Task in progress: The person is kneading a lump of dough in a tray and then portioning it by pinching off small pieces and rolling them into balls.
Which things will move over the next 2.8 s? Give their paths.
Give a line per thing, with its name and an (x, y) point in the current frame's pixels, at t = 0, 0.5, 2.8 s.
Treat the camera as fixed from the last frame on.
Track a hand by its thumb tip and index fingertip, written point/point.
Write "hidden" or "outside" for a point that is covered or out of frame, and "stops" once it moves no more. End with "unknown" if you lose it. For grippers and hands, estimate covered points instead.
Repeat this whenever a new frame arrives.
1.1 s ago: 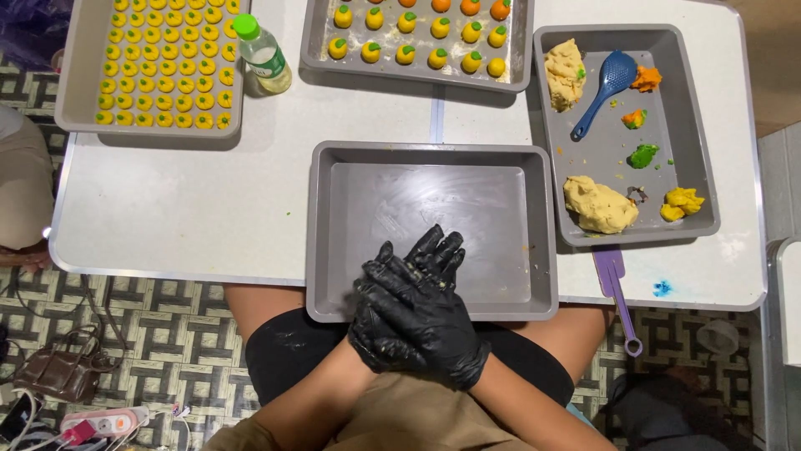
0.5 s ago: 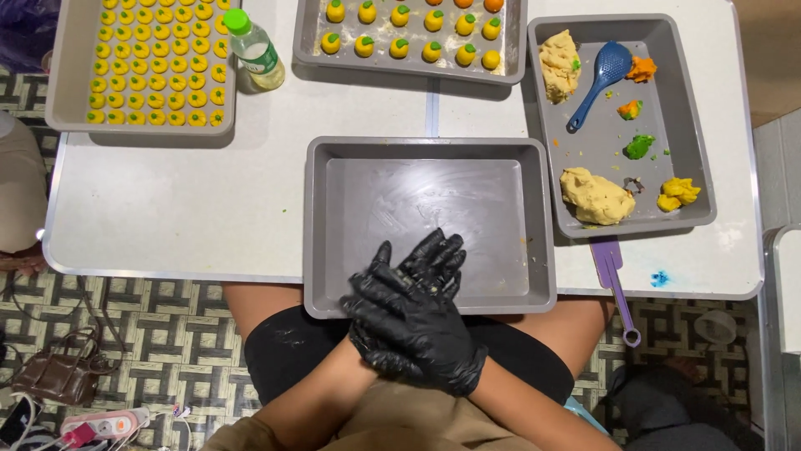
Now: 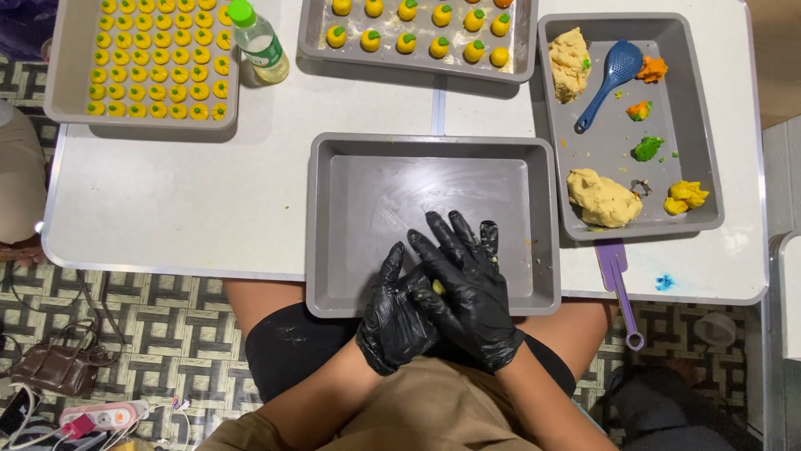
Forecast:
small yellow dough piece: (438, 287) (503, 259) (504, 256)
left hand: (389, 242)/(442, 220) (391, 249)/(445, 243) (447, 289)/(471, 266)
right hand: (414, 286)/(413, 233) (507, 234)/(501, 239) (530, 235)/(506, 238)

